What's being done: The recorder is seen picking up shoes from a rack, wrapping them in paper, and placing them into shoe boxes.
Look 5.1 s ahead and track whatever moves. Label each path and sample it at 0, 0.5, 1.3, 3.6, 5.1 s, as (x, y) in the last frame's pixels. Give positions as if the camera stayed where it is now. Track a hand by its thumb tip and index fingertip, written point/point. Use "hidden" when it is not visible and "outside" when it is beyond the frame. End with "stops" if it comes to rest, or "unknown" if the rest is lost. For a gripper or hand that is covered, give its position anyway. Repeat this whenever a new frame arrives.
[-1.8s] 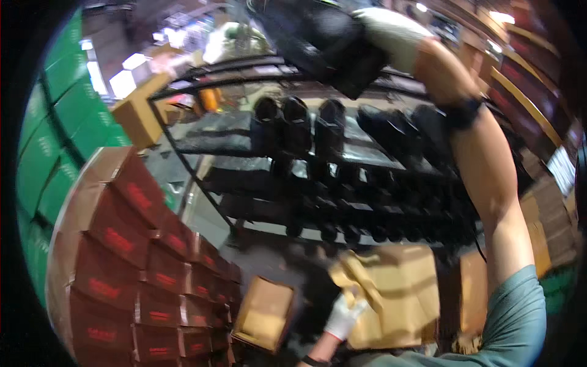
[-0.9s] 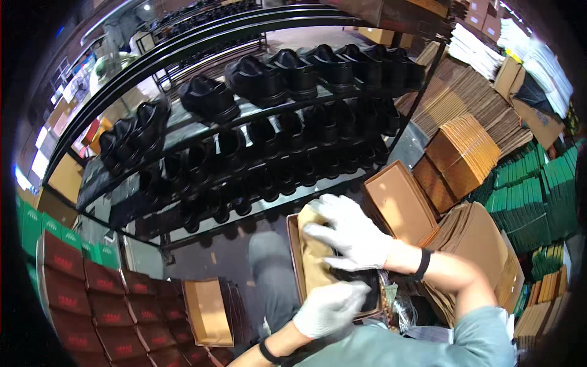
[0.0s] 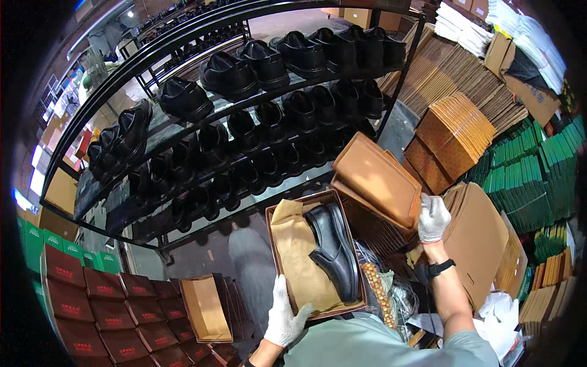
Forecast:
orange patterned box lid: (378, 176) (398, 171) (330, 259) hidden hidden
tan wrapping paper: hidden hidden hidden (475, 244) (303, 232)
orange patterned box lid: (371, 197) (394, 180) stops
left hand: (310, 306)/(281, 277) (310, 306)/(278, 275) (320, 317)/(289, 278) (212, 246)/(189, 240) (265, 262)/(263, 252)
right hand: (417, 199)/(426, 198) (393, 213)/(399, 210) (361, 294)/(377, 257) (480, 199)/(480, 185) (366, 42)/(372, 39)

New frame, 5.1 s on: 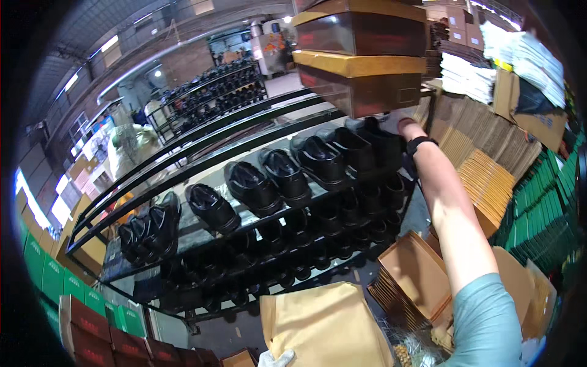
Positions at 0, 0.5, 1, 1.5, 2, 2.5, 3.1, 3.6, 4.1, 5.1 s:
black leather shoe: (378, 142) (401, 269) hidden hidden hidden hidden hidden hidden hidden hidden
black leather shoe: (396, 139) (423, 267) (368, 346) (358, 337) hidden hidden hidden hidden hidden hidden
tan wrapping paper: (323, 328) (307, 345) (334, 344) (335, 363) hidden hidden hidden hidden hidden hidden
brown shoe box: outside outside outside (344, 344) (340, 364) (325, 352) outside outside hidden hidden
orange patterned box lid: (415, 273) (415, 273) (415, 273) (427, 255) outside (321, 350) outside stops
black leather shoe: (353, 151) (353, 151) (353, 151) (353, 151) (353, 151) (353, 151) (353, 151) (353, 151) (353, 151) (333, 301)
tan wrapping paper: hidden hidden hidden hidden (482, 313) (482, 313) (489, 297) (471, 319) (340, 351) (305, 357)
brown shoe box: hidden outside outside outside outside outside outside (257, 331) (276, 337) (276, 337)
left hand: (287, 355)/(285, 346) (268, 357)/(265, 345) outside/(380, 364) (338, 352)/(324, 326) (312, 354)/(312, 331) (262, 335)/(248, 328) outside outside/(255, 365) (311, 341)/(312, 323) (341, 360)/(326, 341)
right hand: (372, 128)/(378, 121) (419, 304)/(419, 287) (355, 338)/(345, 327) (436, 287)/(440, 283) (361, 345)/(367, 301) (364, 333)/(367, 309) (471, 324)/(473, 326) (482, 294)/(478, 293) (311, 242)/(318, 237) (388, 328)/(375, 310)

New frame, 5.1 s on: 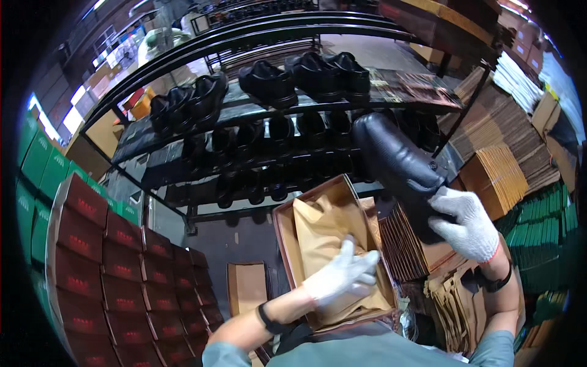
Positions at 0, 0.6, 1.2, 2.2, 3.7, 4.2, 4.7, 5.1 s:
black leather shoe: (404, 170) (347, 237) (373, 240) hidden hidden hidden hidden hidden
tan wrapping paper: (335, 248) (332, 281) (333, 257) hidden hidden hidden hidden hidden
brown shoe box: (332, 252) (326, 253) (351, 246) (373, 239) hidden hidden hidden outside
orange patterned box lid: hidden (427, 210) (466, 194) (380, 223) hidden hidden hidden hidden
tan wrapping paper: hidden (480, 281) (480, 281) (480, 281) (480, 281) (500, 282) (473, 275) (352, 247)
brown shoe box: (247, 288) (247, 288) (247, 288) (247, 288) (247, 288) (243, 275) (347, 260) (325, 312)
left hand: (367, 262)/(349, 245) (326, 232)/(316, 202) (326, 261)/(302, 229) (349, 191)/(335, 170) (265, 117)/(257, 106) (263, 288)/(260, 290) (302, 268)/(314, 260) (320, 248)/(321, 242)
right hand: (434, 223)/(425, 202) (413, 241)/(423, 228) (476, 234)/(476, 234) (412, 207)/(412, 177) (493, 155)/(497, 137) (475, 298)/(475, 300) (473, 250)/(468, 254) (342, 77)/(353, 77)

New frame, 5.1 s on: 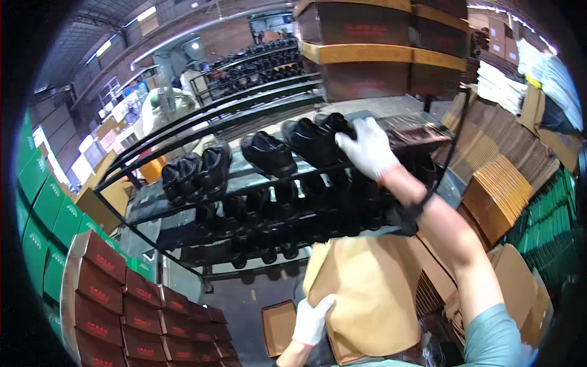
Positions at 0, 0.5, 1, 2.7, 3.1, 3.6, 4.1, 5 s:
black leather shoe: (310, 142) (374, 184) hidden hidden hidden hidden hidden hidden
black leather shoe: (339, 133) (405, 183) (382, 276) hidden hidden hidden hidden hidden
tan wrapping paper: (365, 294) (329, 303) (350, 305) hidden hidden hidden hidden hidden
brown shoe box: (344, 353) (344, 353) (344, 353) (372, 308) (372, 298) (356, 308) (353, 304) (382, 327)
orange patterned box lid: (437, 260) (437, 260) hidden (372, 302) (372, 299) (358, 304) (353, 299) (389, 323)
tan wrapping paper: hidden hidden hidden (495, 289) (495, 289) (495, 289) (495, 289) (511, 291)
brown shoe box: (279, 328) (279, 328) (279, 328) (279, 328) (279, 328) (279, 328) (272, 313) (317, 293)
left hand: (334, 298)/(335, 292) (278, 302)/(282, 302) (415, 329)/(400, 312) (343, 315)/(344, 294) (347, 286)/(340, 258) (342, 278)/(333, 269) (301, 293)/(296, 286) (292, 319)/(299, 308)
right hand: (336, 142)/(346, 138) (401, 201)/(393, 188) (397, 271)/(392, 261) (386, 310)/(408, 267) (395, 282)/(398, 251) (388, 259)/(386, 253) (380, 282)/(392, 258) (497, 294)/(495, 296)

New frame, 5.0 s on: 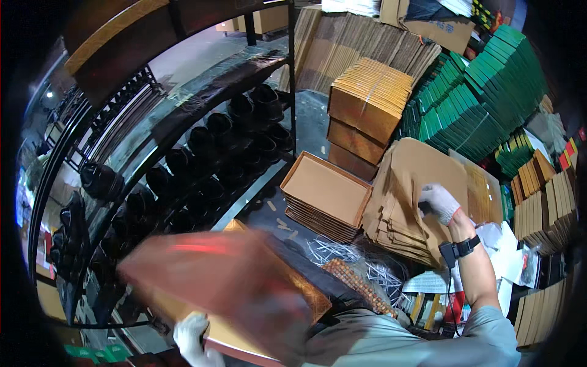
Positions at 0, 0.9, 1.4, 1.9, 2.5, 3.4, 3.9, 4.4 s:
black leather shoe: (73, 220) (73, 220) (127, 227) hidden hidden hidden hidden hidden
black leather shoe: (102, 182) (107, 197) (137, 177) (198, 241) (241, 261) hidden hidden hidden
tan wrapping paper: (431, 188) (212, 285) (206, 300) (220, 295) (244, 330) hidden hidden hidden
brown shoe box: (216, 294) (228, 326) (242, 355) (242, 355) (221, 297) (232, 290) (257, 269) hidden
orange patterned box lid: (327, 188) (327, 188) (327, 188) (327, 188) (328, 184) (251, 294) (259, 258) hidden
left hand: (208, 336)/(204, 323) (199, 310)/(202, 300) (175, 323)/(174, 314) (291, 299)/(263, 277) (225, 260)/(191, 229) (200, 297)/(195, 269) (197, 252)/(188, 235) unknown
right hand: (414, 196)/(413, 200) (67, 221)/(80, 203) (142, 221)/(134, 214) (208, 236)/(197, 227) (340, 217)/(346, 216) (251, 274)/(244, 206) (270, 225)/(264, 181) unknown

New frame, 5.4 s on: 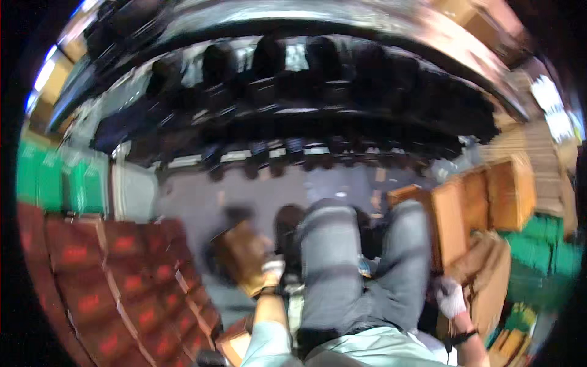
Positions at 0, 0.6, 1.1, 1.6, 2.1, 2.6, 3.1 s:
black leather shoe: (92, 33) (92, 33) (92, 33) (92, 33) (237, 30) hidden hidden
black leather shoe: (131, 7) (131, 7) (126, 11) (121, 16) outside (426, 224) (410, 253)
tan wrapping paper: (482, 280) (492, 280) (494, 284) (380, 226) (352, 247) (366, 254) (373, 292)
brown shoe box: (241, 257) (343, 254) (401, 292) (401, 292) (401, 292) (401, 292) (396, 262)
left hand: (279, 263)/(272, 261) (304, 309)/(318, 301) (464, 319)/(483, 278) (342, 264)/(331, 246) (285, 274)/(286, 249) (408, 293)/(410, 270) (399, 267)/(408, 225)
right hand: (440, 287)/(438, 281) (475, 293)/(475, 291) (505, 258)/(500, 256) unknown

